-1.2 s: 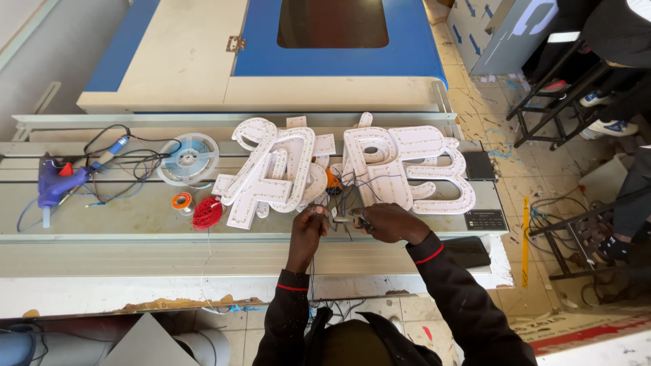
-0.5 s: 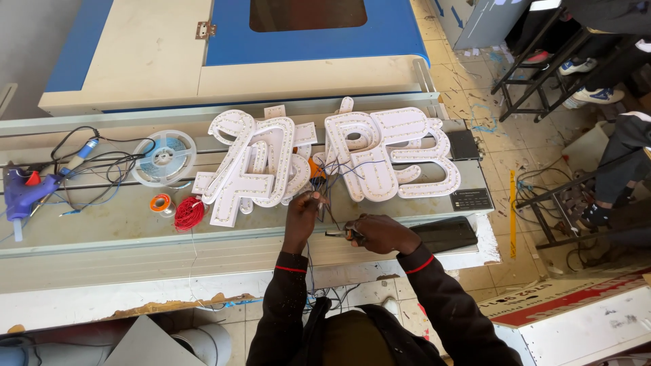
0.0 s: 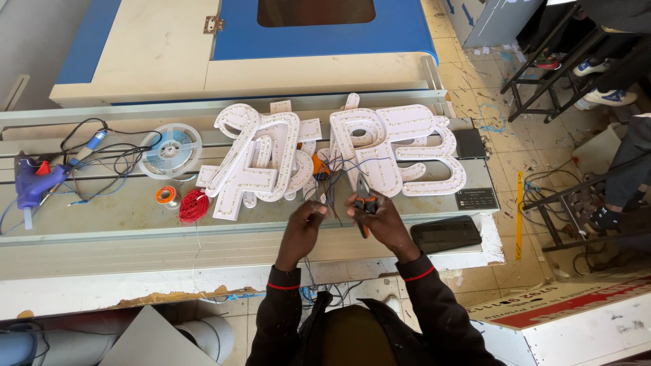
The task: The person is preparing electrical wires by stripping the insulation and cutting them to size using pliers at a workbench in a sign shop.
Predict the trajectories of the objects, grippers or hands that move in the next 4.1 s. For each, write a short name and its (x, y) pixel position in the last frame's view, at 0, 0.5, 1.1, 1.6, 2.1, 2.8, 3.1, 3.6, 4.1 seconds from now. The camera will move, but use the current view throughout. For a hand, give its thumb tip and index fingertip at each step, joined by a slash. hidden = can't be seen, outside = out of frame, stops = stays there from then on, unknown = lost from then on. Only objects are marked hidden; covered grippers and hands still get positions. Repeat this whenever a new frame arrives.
black and orange pliers: (364, 201) (366, 218) (370, 223) (435, 180) (447, 169) (462, 164) (463, 166) (465, 177) (466, 183)
thin blue wire: (330, 206) (343, 226) (343, 231) (372, 206) (376, 201) (381, 193) (382, 193) (384, 200) (382, 200)
left hand: (321, 208)/(327, 212) (340, 233)/(345, 244) (341, 238)/(350, 250) (332, 233)/(347, 229) (335, 230)/(344, 231) (337, 222)/(343, 211) (336, 220)/(341, 215) stops
right hand: (346, 212)/(349, 201) (348, 228)/(350, 215) (351, 229)/(353, 215) (415, 181)/(427, 167) (425, 170)/(438, 156) (439, 162)/(453, 150) (438, 165)/(453, 153) (439, 175)/(453, 163) (438, 183)/(456, 168)

